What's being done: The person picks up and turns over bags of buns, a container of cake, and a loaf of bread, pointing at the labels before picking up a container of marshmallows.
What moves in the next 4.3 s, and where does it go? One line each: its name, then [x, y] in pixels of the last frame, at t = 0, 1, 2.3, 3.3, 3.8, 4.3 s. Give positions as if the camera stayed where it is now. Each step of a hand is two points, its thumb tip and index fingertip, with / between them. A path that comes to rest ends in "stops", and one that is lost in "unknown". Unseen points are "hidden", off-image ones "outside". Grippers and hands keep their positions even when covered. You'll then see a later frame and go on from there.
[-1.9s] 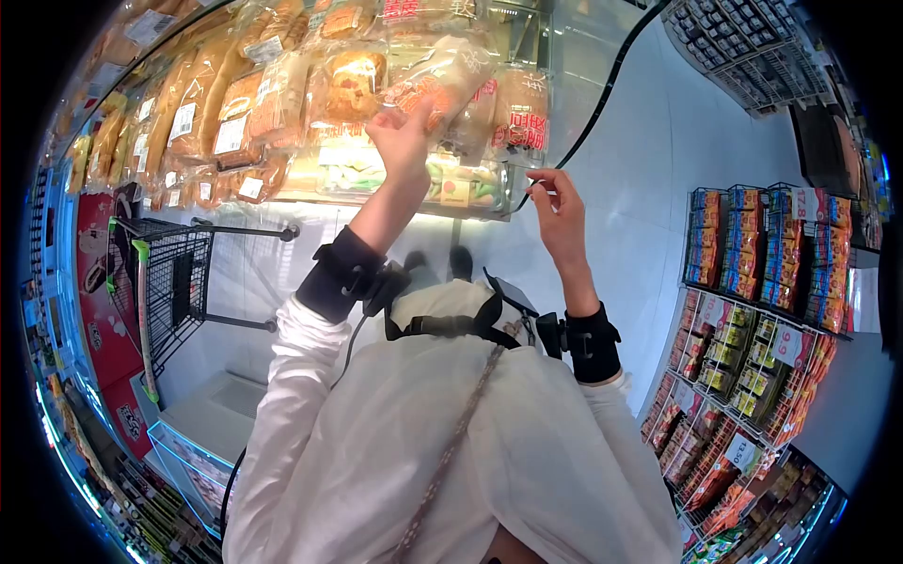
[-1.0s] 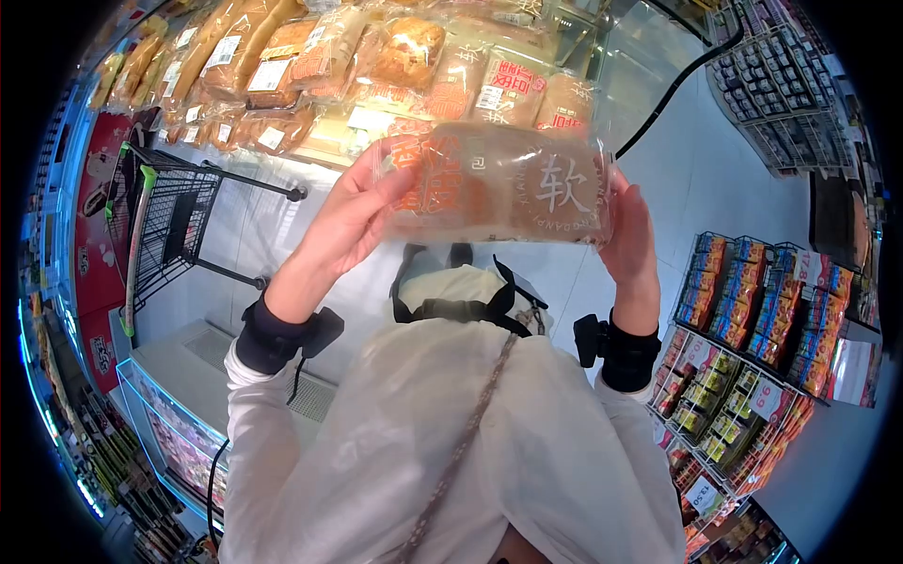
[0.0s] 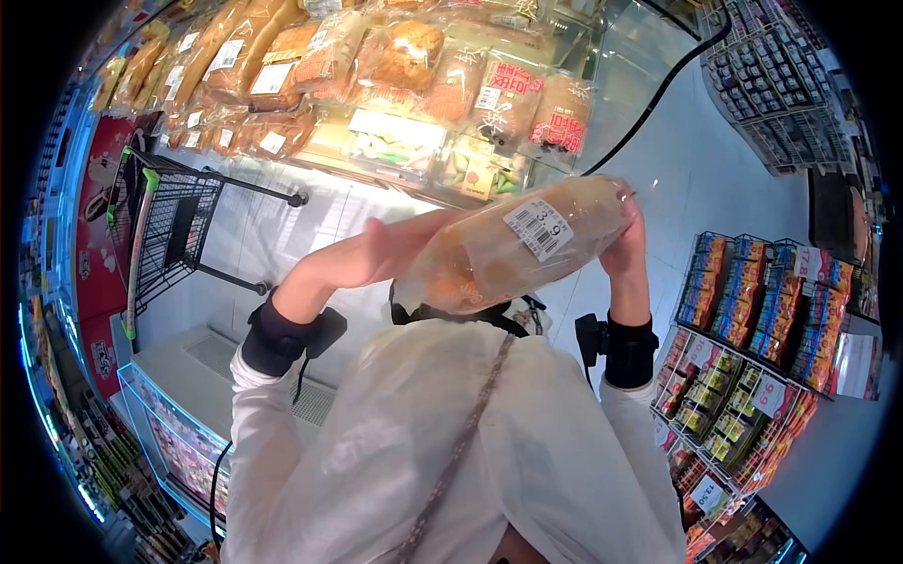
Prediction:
soft bread packet with orange print: [511, 245] [548, 241] [483, 185] [480, 122] [484, 181] [489, 188]
left hand: [396, 250]/[473, 204] [485, 329]/[504, 201] [424, 182]/[461, 180] [434, 113]/[477, 105] [413, 133]/[504, 140] [429, 134]/[518, 150]
right hand: [586, 223]/[585, 177] [621, 212]/[593, 145] [609, 146]/[572, 91] [495, 258]/[544, 164] [493, 279]/[490, 210] [506, 282]/[525, 196]

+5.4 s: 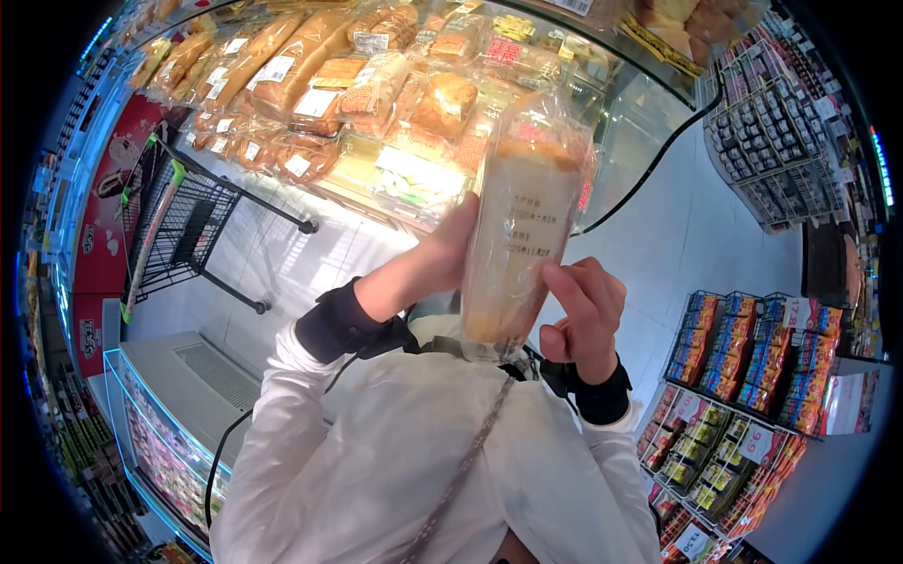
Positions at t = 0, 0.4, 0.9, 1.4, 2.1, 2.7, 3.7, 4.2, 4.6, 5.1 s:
soft bread packet with orange print: [522, 226] [522, 225] [525, 224] [525, 222] [524, 221] [523, 219] [493, 224] [504, 184] [568, 154] [569, 151]
right hand: [538, 310]/[534, 266] [539, 310]/[531, 264] [541, 307]/[533, 262] [543, 300]/[533, 258] [541, 296]/[530, 255] [538, 295]/[532, 253] [554, 226]/[557, 198] [605, 253]/[578, 242] [609, 268]/[585, 258] [584, 245]/[561, 238]

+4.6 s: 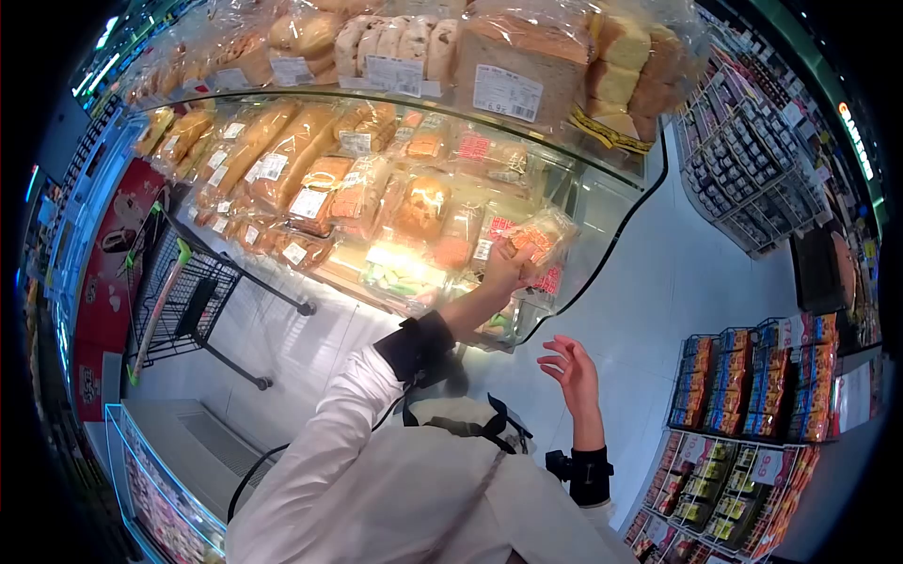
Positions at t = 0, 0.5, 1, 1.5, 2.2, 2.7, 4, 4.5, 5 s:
bagged square bun with golden topping: [420, 207] [420, 207] [420, 207] [432, 203] [421, 192] [364, 193] [357, 207] stops
left hand: [532, 249]/[525, 240] [521, 268]/[518, 263] [390, 227]/[373, 207] [431, 211]/[411, 195] [417, 203]/[408, 172] [333, 203]/[348, 168] [319, 205]/[341, 178] stops
right hand: [577, 346]/[556, 339] [553, 328]/[533, 324] [485, 304]/[468, 304] [461, 231]/[451, 230] [475, 202]/[481, 196] [354, 230]/[399, 177] [354, 248]/[392, 190] [344, 246]/[387, 183] [344, 242]/[384, 185]

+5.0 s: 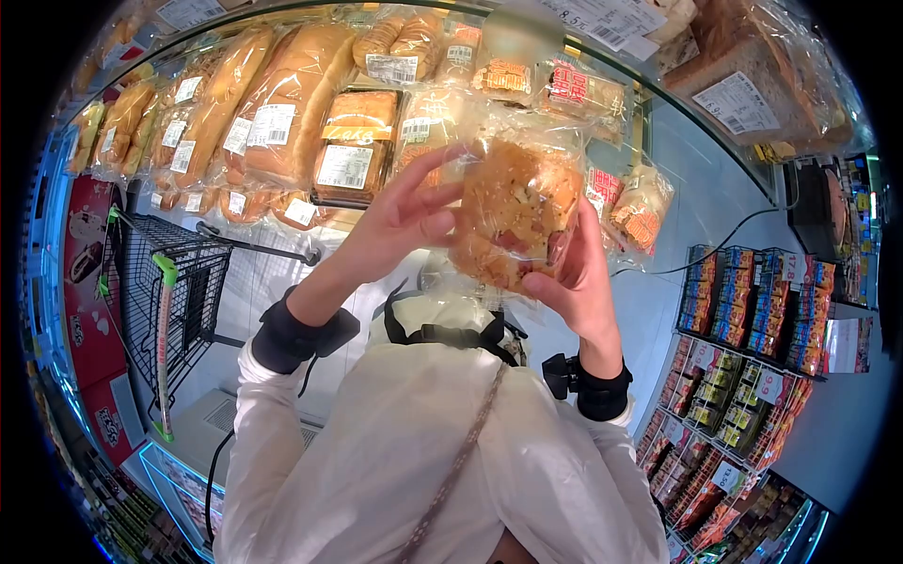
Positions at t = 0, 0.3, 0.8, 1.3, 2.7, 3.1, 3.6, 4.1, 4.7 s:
bagged square bun with golden topping: [516, 213] [487, 212] [507, 181] [535, 161] [542, 165] stops
left hand: [452, 219]/[460, 151] [458, 225]/[447, 171] [513, 190]/[481, 148] [548, 168]/[502, 124] [472, 230]/[469, 191] [416, 286]/[400, 259] [389, 349]/[373, 327] [350, 300]/[335, 274] [307, 197]/[308, 169]
right hand: [521, 279]/[560, 180] [487, 270]/[528, 182] [577, 249]/[571, 229] [592, 258]/[583, 242] [570, 236]/[557, 231] [545, 282]/[532, 279] [509, 320]/[496, 316] [469, 282]/[457, 278] [589, 104]/[604, 75]

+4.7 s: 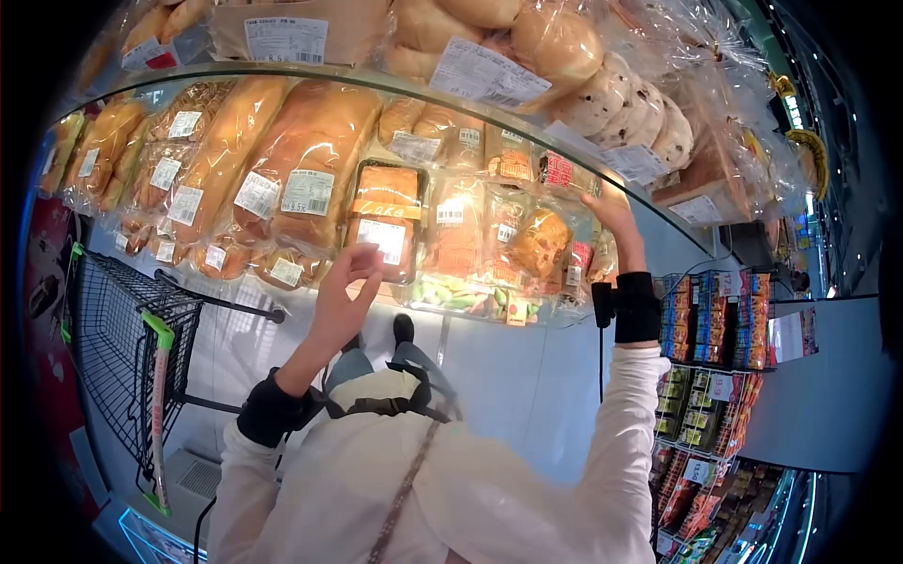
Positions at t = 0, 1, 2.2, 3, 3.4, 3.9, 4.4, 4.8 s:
wrapped pale bread with barcode label: [454, 226] [454, 226] [454, 226] [454, 226] [454, 226] [462, 222] [485, 224] [489, 220]
small narrow wrapped bread packet: [467, 142] [467, 142] [467, 142] [473, 153] [486, 151] stops
left hand: [375, 276]/[373, 249] [399, 252]/[394, 223] [399, 254]/[392, 227] [355, 275]/[345, 250] [385, 258]/[374, 232] [481, 235]/[441, 184] [497, 247]/[470, 187] [497, 237]/[476, 194]
right hand: [578, 192]/[590, 167] [547, 186]/[541, 170] [535, 177]/[523, 154] [477, 169]/[465, 148] [486, 163]/[474, 139] [556, 228]/[553, 198] [565, 255]/[565, 234] [555, 254]/[552, 237]

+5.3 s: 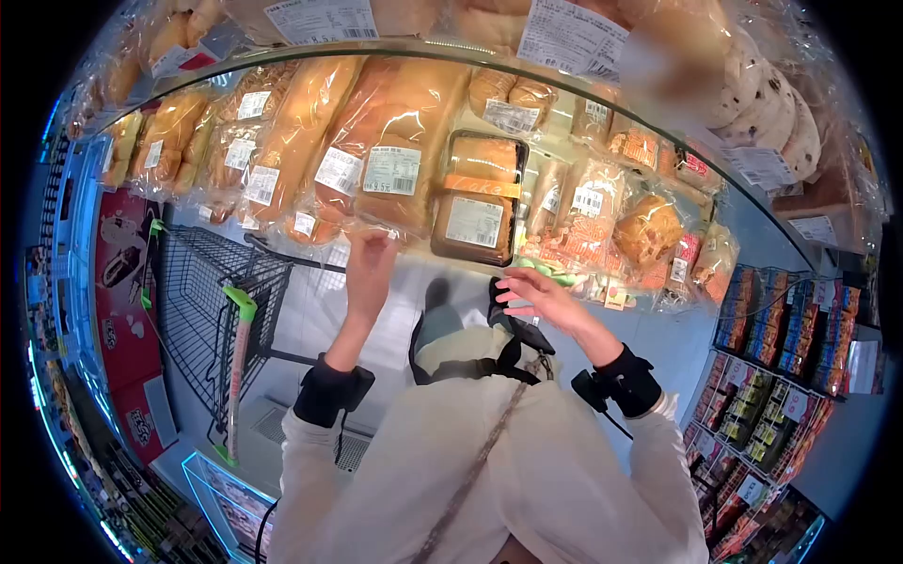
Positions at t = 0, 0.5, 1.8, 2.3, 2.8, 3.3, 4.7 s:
clear cake container with orange band: [480, 197] [480, 197] [445, 278] [435, 283] [440, 303] [438, 311] [442, 315]
left hand: [391, 245]/[386, 235] [391, 263]/[392, 247] [401, 355]/[407, 268] [391, 365]/[391, 267] [387, 383]/[396, 275] [387, 391]/[399, 285] [390, 394]/[405, 286]
right hand: [513, 282]/[503, 275] [505, 245]/[496, 243] [436, 432]/[464, 385] [409, 403]/[402, 364] [417, 423]/[425, 385] [423, 422]/[419, 394] [433, 424]/[423, 394]

